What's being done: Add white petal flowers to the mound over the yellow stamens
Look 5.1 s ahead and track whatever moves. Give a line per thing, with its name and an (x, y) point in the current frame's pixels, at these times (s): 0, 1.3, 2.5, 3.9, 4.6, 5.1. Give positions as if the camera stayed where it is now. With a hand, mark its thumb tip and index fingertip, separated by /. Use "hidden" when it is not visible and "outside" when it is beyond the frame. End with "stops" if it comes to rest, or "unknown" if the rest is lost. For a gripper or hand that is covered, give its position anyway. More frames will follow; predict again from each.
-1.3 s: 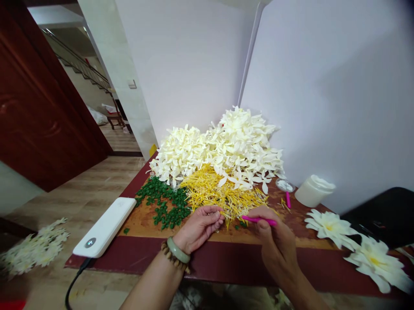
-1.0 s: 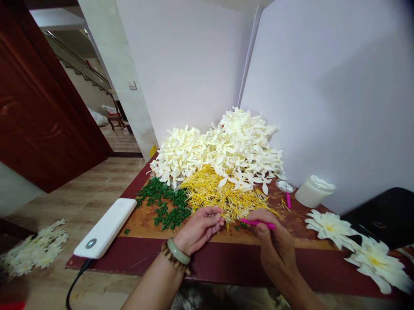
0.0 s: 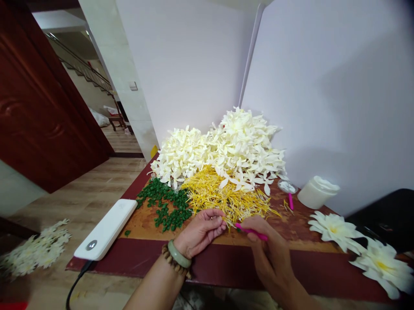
pink pen-like tool: (252, 232) (231, 236) (228, 229) (228, 224) (228, 226) (223, 238)
thin yellow stamen: (228, 222) (224, 222) (223, 219) (218, 213) (222, 218) (243, 220)
left hand: (224, 220)/(225, 216) (224, 219)/(227, 211) (221, 215)/(221, 216) (223, 216)/(227, 222) (226, 222)/(227, 222) (225, 230)/(232, 232)
right hand: (251, 234)/(242, 229) (238, 248)/(225, 237) (234, 241)/(227, 233) (233, 223)/(232, 216) (232, 226)/(227, 215) (223, 243)/(219, 220)

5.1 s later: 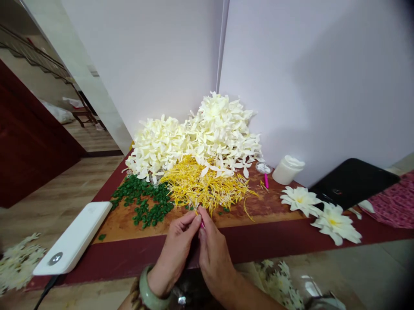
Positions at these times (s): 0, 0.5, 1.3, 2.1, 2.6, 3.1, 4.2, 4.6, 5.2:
pink pen-like tool: (202, 225) (245, 210) (245, 215) (223, 216) (223, 215) hidden (231, 215) (225, 211) (220, 206)
thin yellow stamen: (222, 205) (241, 204) (235, 203) (213, 202) hidden hidden (218, 201) hidden hidden
white petal piece: hidden hidden hidden (206, 196) (214, 204) (236, 197) (229, 212) (223, 206) (217, 205)
white petal piece: hidden hidden hidden hidden hidden hidden (210, 189) (210, 190) (219, 194)
left hand: (204, 218)/(210, 218) (216, 219)/(221, 228) (210, 169)/(210, 162) (212, 194)/(214, 199) (216, 203)/(219, 193) (226, 194)/(225, 182) (214, 194)/(211, 189) (214, 195)/(211, 189) (220, 200)/(219, 190)
right hand: (202, 230)/(198, 209) (245, 213)/(240, 202) (242, 217)/(236, 205) (227, 219)/(216, 204) (225, 216)/(218, 196) (241, 198)/(238, 185) (233, 211)/(226, 211) (226, 207)/(224, 218) (221, 203)/(223, 194)

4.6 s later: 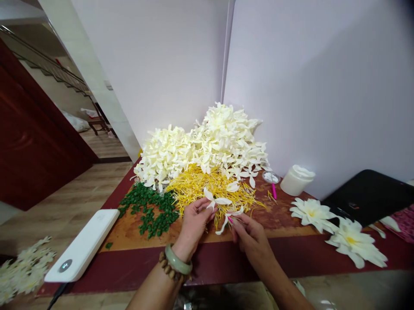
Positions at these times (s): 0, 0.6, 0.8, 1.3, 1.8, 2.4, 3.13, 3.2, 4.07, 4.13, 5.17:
white petal piece: (228, 218) (222, 216) (221, 215) (226, 215) (253, 214) (249, 225) (248, 226) (247, 226) (248, 225) (248, 226) (252, 226)
white petal piece: (215, 201) (224, 205) (224, 207) (228, 211) (254, 212) (250, 223) (249, 224) (248, 224) (249, 223) (249, 224) (253, 224)
left hand: (219, 206)/(216, 200) (225, 212)/(224, 200) (225, 212)/(225, 204) (232, 217)/(235, 210) (205, 221)/(206, 218) (173, 219)/(177, 233) (145, 224)/(142, 223) (147, 224)/(144, 222) (162, 192)/(160, 189) (160, 189)/(160, 186) (244, 165)/(237, 163)
right hand: (231, 219)/(230, 231) (226, 215)/(228, 205) (227, 215)/(230, 202) (229, 215)/(229, 199) (252, 211)/(249, 209) (249, 224)/(245, 219) (247, 228)/(244, 219) (247, 227)/(244, 219) (249, 225)/(244, 219) (249, 225)/(245, 219) (258, 222)/(246, 220)

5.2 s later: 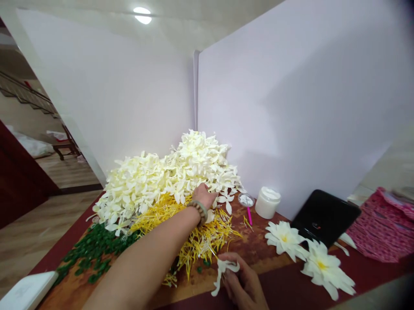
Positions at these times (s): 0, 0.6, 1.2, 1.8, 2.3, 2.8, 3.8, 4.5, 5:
pink pen-like tool: hidden hidden hidden hidden (209, 289) (207, 281) (202, 267) hidden hidden
thin yellow stamen: hidden (216, 252) (200, 267) (196, 265) hidden hidden hidden (203, 277) (212, 272)
white petal piece: (223, 270) (226, 268) (210, 283) (203, 281) (198, 271) (204, 265) (192, 260) (216, 295) (222, 287)
white petal piece: (224, 267) (228, 265) (212, 280) (205, 278) (199, 267) (205, 263) (192, 259) (216, 292) (222, 285)
white petal piece: hidden (179, 224) (187, 243) (188, 251) (194, 261) (204, 260) (191, 258) (214, 293) (220, 285)
left hand: (217, 192)/(211, 189) (181, 224)/(177, 223) (190, 245)/(191, 247) (190, 250)/(195, 248) (196, 259)/(204, 256) (200, 267)/(210, 257) (197, 272)/(205, 268) (181, 304)/(192, 294) (110, 284)/(116, 298)
right hand: (227, 265)/(218, 261) (228, 263)/(223, 259) (214, 288)/(210, 267) (207, 283)/(201, 265) (204, 276)/(200, 250) (204, 272)/(205, 245) (202, 264)/(204, 231) (216, 294)/(211, 288) (221, 287)/(220, 279)

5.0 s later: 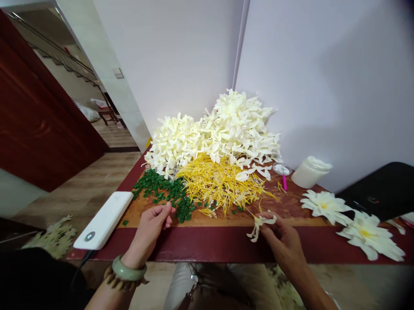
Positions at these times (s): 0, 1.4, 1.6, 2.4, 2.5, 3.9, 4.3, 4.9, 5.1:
pink pen-like tool: hidden hidden hidden hidden hidden hidden (249, 237) (249, 228) (247, 229)
white petal piece: (259, 224) hidden hidden (260, 226) (261, 228) (240, 222) (237, 223) (239, 216) (237, 219)
white petal piece: (259, 222) hidden hidden (260, 225) (261, 226) (240, 221) (238, 222) (240, 214) (237, 217)
white petal piece: (258, 222) hidden hidden (258, 224) (259, 226) (239, 220) (237, 221) (238, 214) (236, 216)
left hand: (173, 203)/(176, 213) (173, 181)/(174, 177) (176, 178)/(176, 179) (182, 177)/(179, 178) (178, 175)/(176, 177) (237, 212)/(240, 210) (237, 210)/(244, 222) (240, 208)/(248, 212) (238, 212)/(244, 211)

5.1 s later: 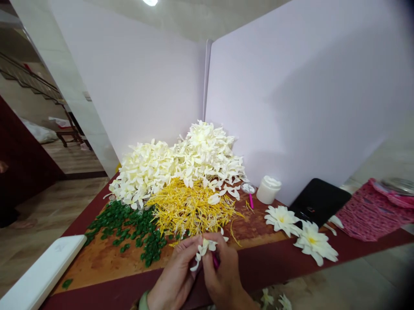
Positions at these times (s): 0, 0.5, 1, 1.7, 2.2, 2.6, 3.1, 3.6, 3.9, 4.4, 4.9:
pink pen-like tool: (215, 259) (201, 245) (192, 245) (191, 241) (187, 243) (192, 245) (200, 247) (208, 243) (243, 233) hidden hidden
white petal piece: (204, 250) (196, 238) (190, 236) (189, 235) (187, 235) (189, 233) (190, 236) (202, 232) (231, 223) (234, 223) (237, 223)
white petal piece: (205, 248) (197, 236) (190, 234) (188, 233) (187, 233) (190, 231) (190, 235) (202, 231) (231, 221) (234, 221) (237, 222)
white petal piece: (204, 247) (195, 235) (189, 233) (187, 232) (187, 231) (188, 230) (189, 234) (201, 231) (230, 221) (233, 221) (236, 221)
left hand: (205, 241)/(212, 240) (194, 232)/(198, 232) (189, 230)/(196, 227) (187, 229)/(189, 226) (186, 228)/(190, 224) (189, 227)/(194, 228) (189, 226)/(194, 224) (195, 227)/(203, 224) (198, 211)/(200, 214) (231, 175)/(227, 173) (226, 174)/(227, 176)
right hand: (206, 249)/(201, 246) (202, 247)/(205, 222) (193, 259)/(199, 232) (193, 225)/(190, 223) (199, 216)/(199, 213) (189, 260)/(191, 257) (200, 248)/(192, 241) (208, 242)/(203, 239) (234, 228)/(231, 233) unknown

